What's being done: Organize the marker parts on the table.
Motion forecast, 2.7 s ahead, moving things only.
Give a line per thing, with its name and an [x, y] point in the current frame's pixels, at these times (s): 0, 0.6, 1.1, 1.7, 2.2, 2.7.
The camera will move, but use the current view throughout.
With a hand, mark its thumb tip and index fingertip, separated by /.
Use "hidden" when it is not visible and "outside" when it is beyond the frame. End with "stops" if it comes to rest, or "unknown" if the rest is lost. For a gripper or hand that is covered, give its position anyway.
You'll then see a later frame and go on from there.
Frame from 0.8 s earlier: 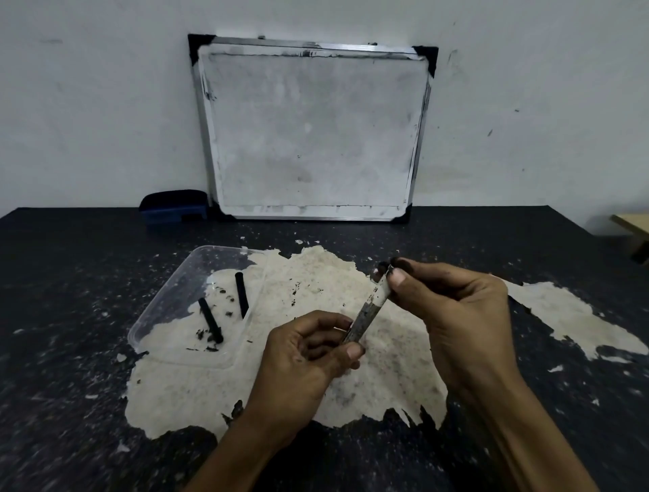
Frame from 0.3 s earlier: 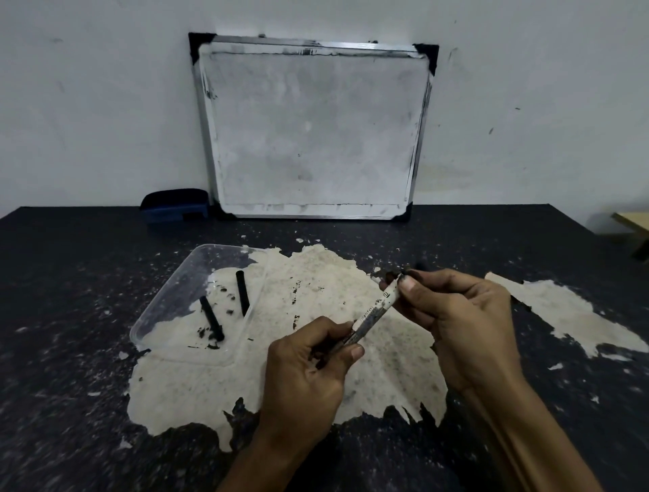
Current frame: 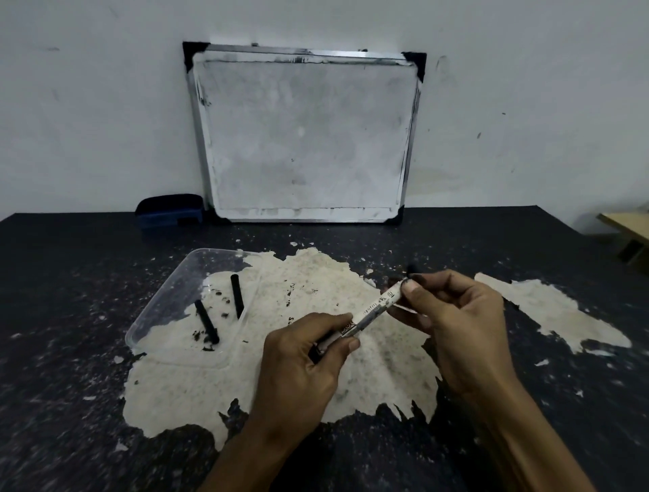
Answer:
white marker with worn grey label and black cap: [361, 322] [408, 353] [408, 311] [411, 304] [410, 305] [416, 310]
left hand: [354, 339]/[354, 315] [419, 383]/[414, 347] [370, 341]/[367, 336] [370, 338]/[365, 341] [265, 273]/[268, 271] [147, 306]/[150, 306]
right hand: [404, 288]/[405, 286] [395, 308]/[409, 282] [396, 277]/[407, 278] [397, 283]/[418, 265] [378, 287]/[404, 256] [337, 321]/[349, 289]

